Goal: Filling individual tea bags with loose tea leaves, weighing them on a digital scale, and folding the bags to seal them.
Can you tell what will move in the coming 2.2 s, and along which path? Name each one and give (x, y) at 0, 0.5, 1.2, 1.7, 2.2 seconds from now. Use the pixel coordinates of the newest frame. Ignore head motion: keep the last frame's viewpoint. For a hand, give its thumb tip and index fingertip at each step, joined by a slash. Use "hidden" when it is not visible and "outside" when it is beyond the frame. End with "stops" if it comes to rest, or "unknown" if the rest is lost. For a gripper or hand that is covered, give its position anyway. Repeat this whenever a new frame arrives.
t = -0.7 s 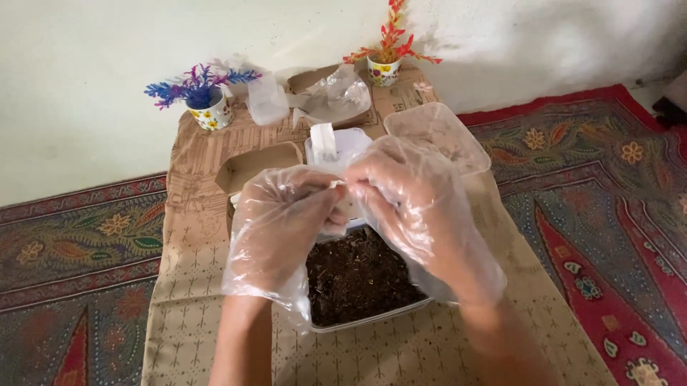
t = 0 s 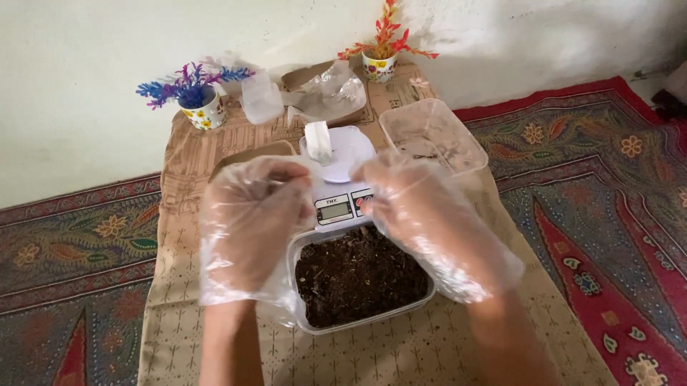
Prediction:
white tea bag: (303, 185) (292, 185) (298, 182) (285, 171) (334, 182)
left hand: (305, 181)/(314, 182) (286, 189)/(285, 185) (297, 178)/(298, 204) (284, 194)/(292, 198) (319, 184)/(323, 182)
right hand: (372, 205)/(356, 185) (354, 217)/(345, 191) (351, 219)/(352, 209) (350, 218)/(345, 200) (339, 212)/(350, 220)

